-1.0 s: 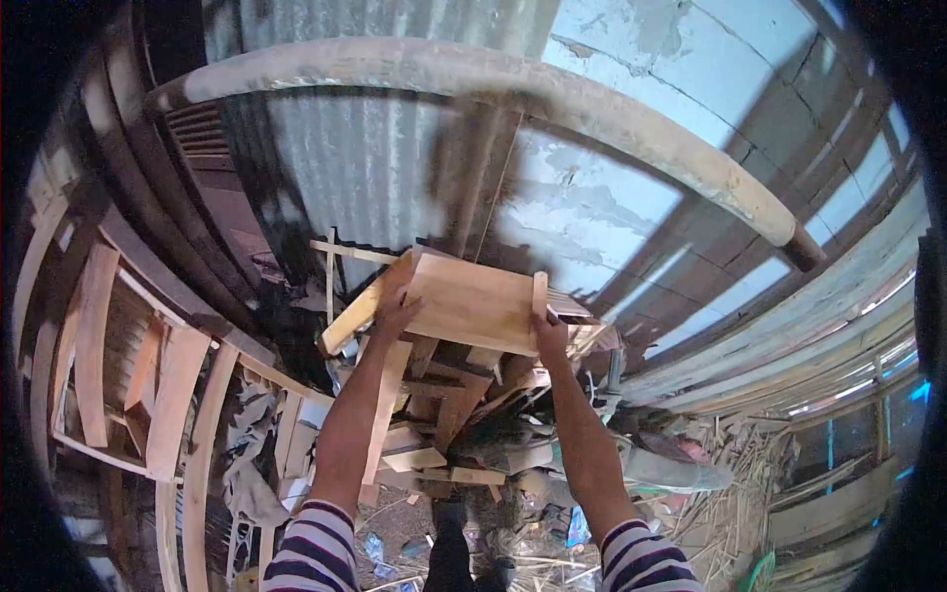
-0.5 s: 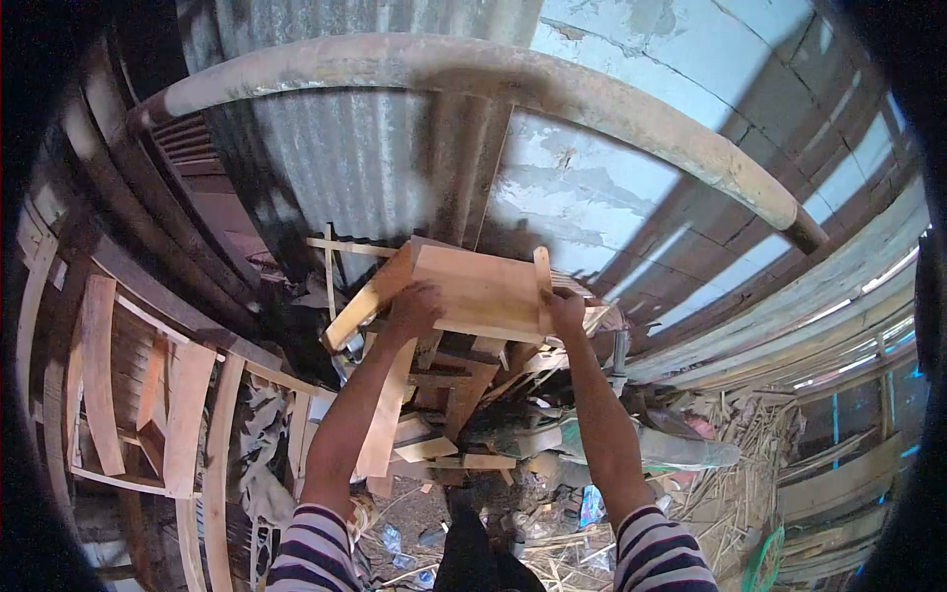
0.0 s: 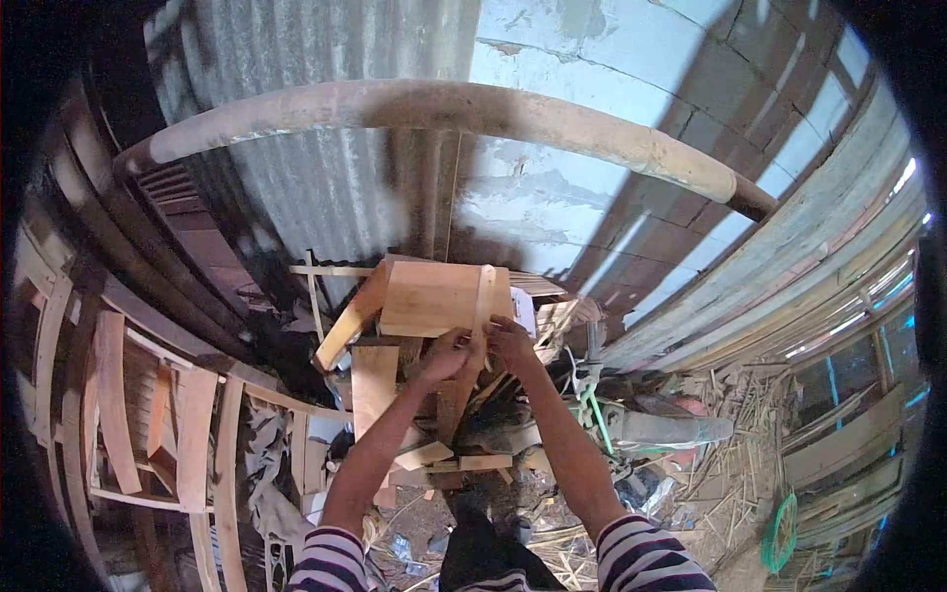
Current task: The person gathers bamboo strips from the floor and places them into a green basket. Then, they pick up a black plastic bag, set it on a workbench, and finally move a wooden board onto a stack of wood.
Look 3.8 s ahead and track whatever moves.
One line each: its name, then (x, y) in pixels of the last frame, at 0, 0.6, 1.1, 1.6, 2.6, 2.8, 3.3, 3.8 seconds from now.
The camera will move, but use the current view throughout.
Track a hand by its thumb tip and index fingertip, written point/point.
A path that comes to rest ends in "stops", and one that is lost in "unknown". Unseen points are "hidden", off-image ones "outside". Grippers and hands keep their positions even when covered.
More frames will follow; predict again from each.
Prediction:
narrow wooden slat: (482, 311) (506, 310) (553, 332) (543, 319) (525, 310) stops
left hand: (475, 343)/(471, 335) (483, 340)/(478, 329) (541, 365)/(546, 345) (541, 353)/(541, 345) (535, 349)/(535, 333) (541, 349)/(541, 333) (449, 544)/(445, 542) (458, 503)/(456, 497)
right hand: (486, 325)/(485, 319) (506, 351)/(510, 337) (558, 358)/(559, 348) (558, 343)/(557, 334) (532, 345)/(532, 331) (540, 353)/(539, 335) (572, 534)/(570, 528) (593, 560)/(591, 558)

